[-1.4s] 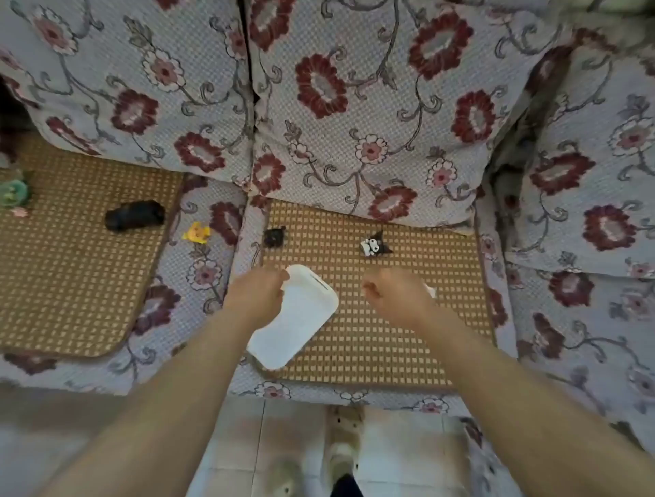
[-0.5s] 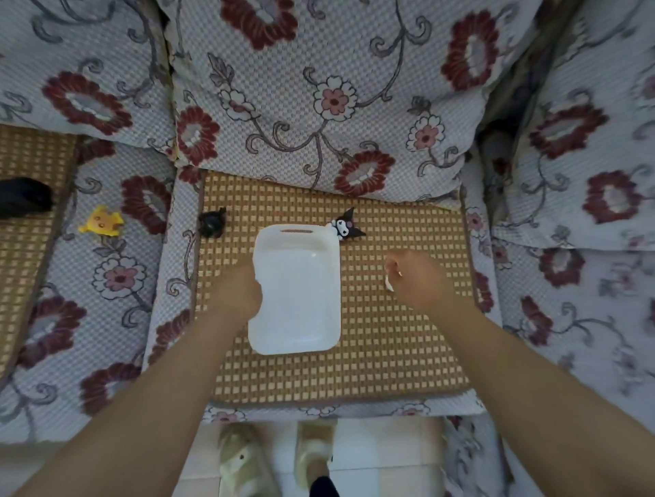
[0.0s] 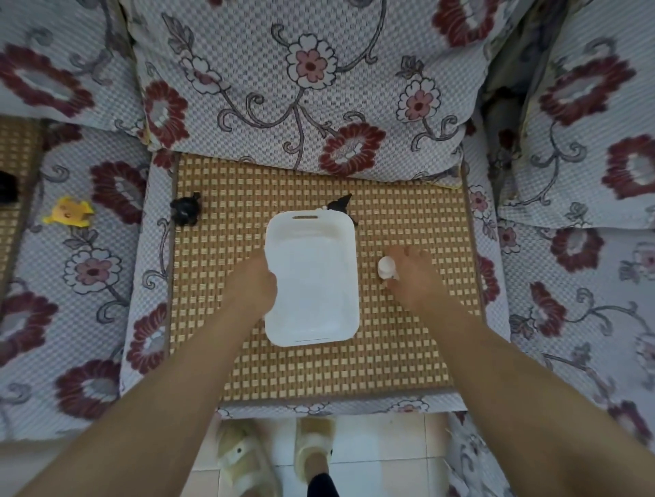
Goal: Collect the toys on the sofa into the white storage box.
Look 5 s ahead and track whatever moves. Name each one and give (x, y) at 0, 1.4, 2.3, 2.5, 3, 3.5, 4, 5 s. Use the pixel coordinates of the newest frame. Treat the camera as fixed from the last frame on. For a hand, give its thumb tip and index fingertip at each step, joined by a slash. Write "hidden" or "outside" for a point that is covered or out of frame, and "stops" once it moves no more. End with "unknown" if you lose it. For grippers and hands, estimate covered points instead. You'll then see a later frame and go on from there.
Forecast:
white storage box: (311, 278) (259, 268) (148, 289) (101, 286) (18, 297) outside outside outside
small white and purple toy: (388, 267) (227, 232) (98, 255) (47, 256) outside outside outside outside
black and white Kuromi figure: (341, 205) (333, 209) (174, 255) (129, 251) (53, 255) outside outside outside
small black figure: (185, 210) (185, 210) (185, 210) (179, 213) outside outside outside outside
yellow toy figure: (70, 212) (70, 212) (70, 212) (70, 212) (65, 211) (61, 210) (56, 209) outside
black toy car: (6, 187) (6, 187) (6, 187) (6, 187) (6, 187) (6, 187) (6, 187) outside
left hand: (260, 267)/(267, 261) (206, 273)/(210, 266) (85, 309)/(96, 305) (38, 312)/(47, 313) outside outside outside outside
right hand: (390, 278)/(391, 250) (334, 218)/(329, 203) (163, 191)/(153, 189) (188, 217)/(164, 198) outside outside (67, 213)/(64, 193) outside

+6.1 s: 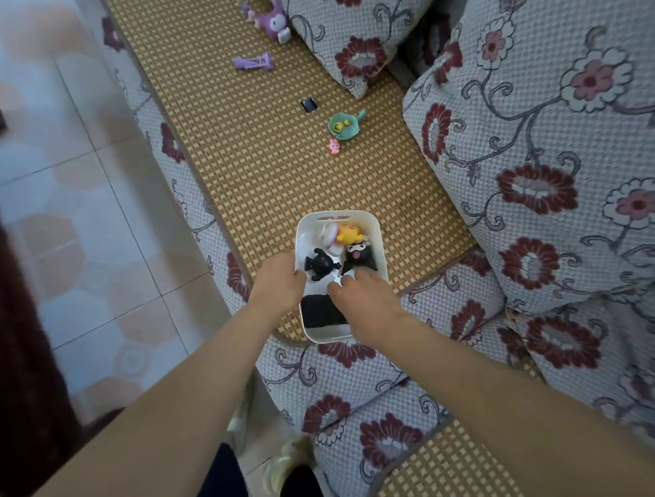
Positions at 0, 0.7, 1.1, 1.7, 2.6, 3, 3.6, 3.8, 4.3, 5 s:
white storage box: (338, 275) (236, 168) (225, 126) (269, 122) (281, 118) (278, 117) (278, 100) (268, 97) (231, 91) (210, 79)
small white and purple toy: (330, 236) (231, 127) (226, 89) (272, 91) (281, 88) (278, 87) (268, 70) (265, 63) (227, 61) (202, 50)
black and white Kuromi figure: (358, 256) (254, 148) (245, 111) (288, 110) (298, 106) (295, 105) (274, 92) (266, 87) (247, 76) (225, 63)
small black figure: (320, 264) (223, 154) (210, 112) (259, 109) (272, 106) (266, 108) (257, 95) (250, 93) (233, 88) (210, 75)
yellow toy figure: (350, 235) (243, 123) (239, 86) (285, 90) (295, 87) (292, 86) (289, 63) (274, 62) (240, 58) (216, 45)
black toy car: (323, 310) (232, 197) (218, 153) (263, 143) (275, 138) (273, 137) (275, 123) (265, 120) (231, 114) (211, 101)
tiny pink toy: (335, 147) (335, 147) (335, 147) (340, 138) (350, 117) (355, 136) (281, 88) (259, 89) (213, 89) (192, 77)
green toy pan with yellow pieces: (344, 126) (344, 126) (344, 126) (344, 126) (344, 126) (354, 131) (277, 91) (256, 92) (216, 91) (195, 80)
left hand: (293, 271)/(294, 280) (191, 159)/(188, 160) (185, 113)/(180, 112) (236, 109)/(231, 110) (246, 104)/(245, 108) (244, 106)/(244, 107) (242, 95)/(243, 94) (236, 93)/(234, 91) (197, 90)/(193, 84) (174, 76)/(174, 76)
right hand: (352, 307)/(337, 285) (274, 139)/(275, 139) (328, 128)/(331, 128) (340, 136)/(344, 138) (355, 111)/(354, 115) (355, 127)/(370, 133) (288, 75)/(292, 79) (267, 77)/(268, 80) (292, 72)/(293, 74) (261, 59)/(258, 48)

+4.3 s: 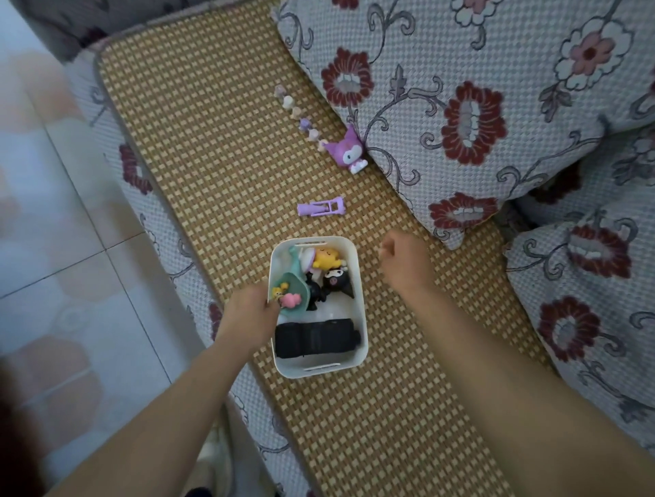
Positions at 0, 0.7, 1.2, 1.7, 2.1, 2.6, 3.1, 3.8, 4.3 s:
white storage box: (317, 306) (281, 271) (284, 266) (284, 245) (242, 219) (170, 138) (207, 126) (232, 121) (243, 121)
small white and purple toy: (308, 258) (268, 226) (264, 225) (265, 198) (229, 167) (157, 80) (197, 83) (220, 79) (237, 76)
black and white Kuromi figure: (337, 281) (299, 244) (297, 239) (303, 206) (255, 164) (191, 108) (225, 102) (249, 97) (266, 91)
small black figure: (315, 293) (278, 258) (277, 255) (243, 213) (212, 176) (168, 122) (206, 113) (231, 109) hidden
yellow toy figure: (327, 259) (288, 225) (284, 221) (287, 194) (253, 166) (181, 82) (217, 83) (239, 79) (257, 78)
black toy car: (317, 338) (282, 299) (287, 295) (287, 284) (235, 258) (165, 172) (204, 152) (233, 147) (238, 153)
tiny pink toy: (291, 300) (255, 267) (256, 266) (261, 246) (210, 195) (142, 128) (184, 120) (209, 116) hidden
green toy pan with yellow pieces: (291, 292) (256, 261) (257, 261) (264, 238) (224, 198) (161, 131) (195, 124) (218, 121) (231, 101)
purple plastic toy stand: (320, 208) (322, 207) (324, 178) (253, 250) (218, 223) (144, 144) (180, 134) (204, 131) (215, 129)
pastel bead stick: (301, 119) (301, 119) (301, 119) (301, 119) (301, 119) (301, 119) (303, 120) (284, 92) (230, 137)
left hand: (269, 299)/(270, 310) (233, 268)/(235, 276) (233, 270)/(233, 277) (242, 251)/(241, 264) (202, 219)/(192, 225) (109, 131)/(118, 138) (161, 123)/(163, 123) (188, 117)/(193, 124) (200, 112)/(203, 125)
right hand: (384, 247)/(383, 249) (336, 214)/(330, 195) (334, 189)/(339, 200) (272, 233)/(274, 244) (215, 208)/(224, 191) (224, 99)/(211, 95) (302, 122)/(302, 122) (275, 80)/(274, 72) (219, 114)/(224, 115)

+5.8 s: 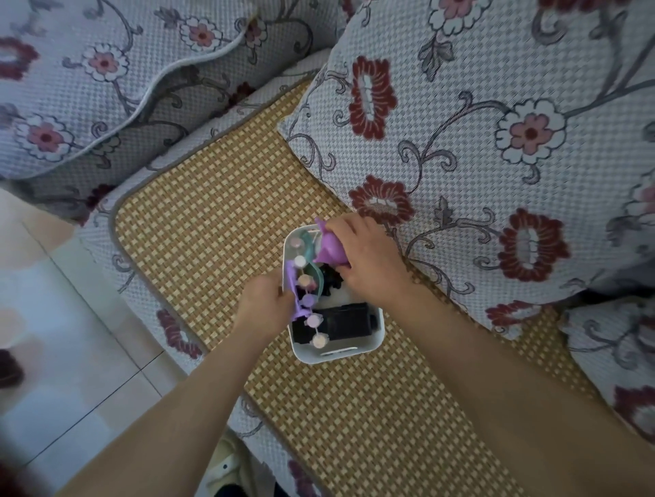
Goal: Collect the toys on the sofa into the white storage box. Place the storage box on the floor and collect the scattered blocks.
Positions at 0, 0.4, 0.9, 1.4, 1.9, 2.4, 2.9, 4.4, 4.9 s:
white storage box: (333, 294) (324, 301) (298, 317) (386, 431) outside hidden hidden hidden outside
small white and purple toy: hidden hidden (297, 259) (416, 364) outside hidden hidden hidden hidden
yellow toy figure: hidden hidden (316, 258) (438, 377) outside hidden hidden hidden outside
black toy car: (339, 323) (329, 332) (296, 351) (365, 463) outside outside hidden hidden outside
green toy pan with yellow pieces: (312, 275) (305, 280) (280, 291) (378, 389) outside outside hidden hidden outside
purple plastic toy stand: (294, 290) (285, 294) (255, 301) (341, 387) outside outside hidden hidden outside
pastel bead stick: (308, 292) (301, 295) (277, 302) (355, 382) outside outside hidden hidden outside
purple Kuromi figure: (331, 247) (330, 261) (307, 288) (414, 406) outside hidden hidden hidden outside
left hand: (283, 288)/(293, 295) (273, 294)/(280, 305) (245, 303)/(255, 311) (330, 385)/(322, 407) outside unknown
right hand: (341, 266)/(329, 226) (337, 283)/(327, 230) (320, 312)/(319, 265) (416, 436)/(454, 374) outside unknown

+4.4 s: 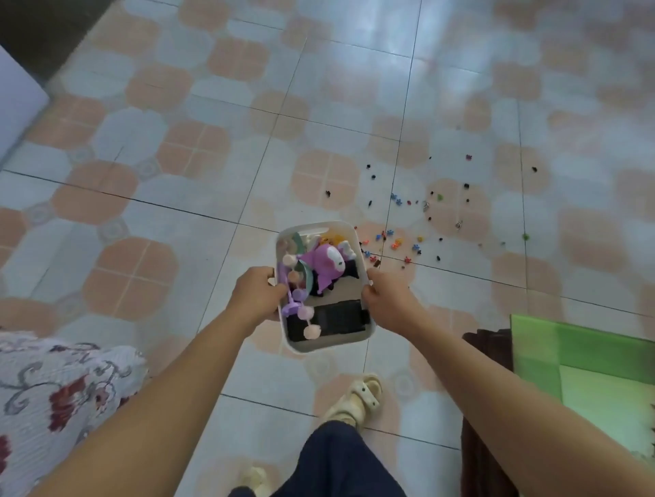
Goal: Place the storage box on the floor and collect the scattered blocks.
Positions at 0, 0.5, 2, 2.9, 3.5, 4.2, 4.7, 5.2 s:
white storage box: (324, 287) (330, 253) (312, 235) stops
yellow toy figure: (332, 238) (336, 228) hidden hidden (329, 222) stops
black toy car: (332, 319) (335, 274) (314, 249) stops
green toy pan with yellow pieces: (303, 272) (320, 247) (307, 230) stops
purple plastic toy stand: (287, 292) (310, 259) (297, 237) stops
pastel bead stick: (298, 287) (316, 255) (302, 235) stops
purple Kuromi figure: (327, 262) (332, 241) (315, 224) stops
handful of small blocks: hidden hidden (344, 292) (358, 286) (354, 271) (349, 269) (334, 236) (314, 232)
orange knobbed block: (333, 316) (333, 316) (333, 316) (363, 288) (362, 276) hidden hidden hidden
left hand: (282, 288)/(288, 285) (305, 258)/(311, 257) (328, 276)/(335, 274) (353, 283)/(359, 272) (348, 269)/(353, 253) (348, 270)/(350, 268) (329, 237)/(332, 235) (313, 236)/(317, 234)
right hand: (366, 283)/(358, 284) (356, 252)/(355, 256) (331, 312)/(333, 303) (357, 292)/(366, 283) (352, 273)/(363, 253) (351, 269)/(354, 271) (336, 236)/(335, 235) (315, 232)/(316, 230)

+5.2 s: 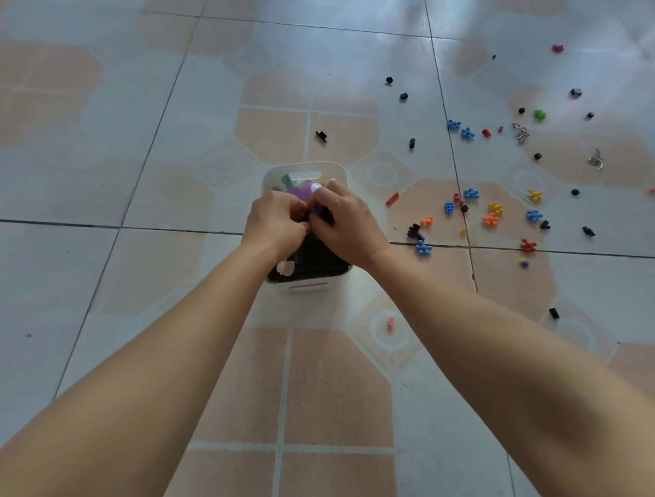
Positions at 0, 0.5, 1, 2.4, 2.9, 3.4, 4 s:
white storage box: (307, 227) (307, 227) (307, 227) (320, 211) (376, 113) stops
yellow toy figure: (341, 188) (341, 188) (341, 188) (332, 164) hidden hidden hidden
black toy car: (312, 264) (312, 264) (312, 264) (331, 235) (373, 141) (376, 129) (376, 129)
green toy pan with yellow pieces: (291, 214) (291, 214) (291, 214) (303, 198) (366, 101) stops
purple plastic toy stand: (268, 238) (268, 238) (268, 238) (284, 218) (345, 115) (346, 109) (346, 109)
pastel bead stick: (280, 230) (280, 230) (280, 230) (297, 214) (356, 113) (357, 106) (357, 106)
purple Kuromi figure: (305, 191) (305, 191) (305, 191) (325, 189) (386, 98) stops
orange knobbed block: hidden (392, 247) (384, 240) (395, 203) stops
left hand: (308, 224)/(318, 219) (368, 249)/(375, 235) (392, 268)/(389, 257) (346, 113)/(354, 115) (311, 115)/(322, 111) (332, 199)/(333, 184) (352, 249)/(358, 231)
right hand: (312, 215)/(314, 210) (409, 230)/(402, 210) (409, 286)/(413, 243) (361, 205)/(360, 216) (410, 121)/(404, 134) (412, 154)/(414, 150) (395, 255)/(393, 219)

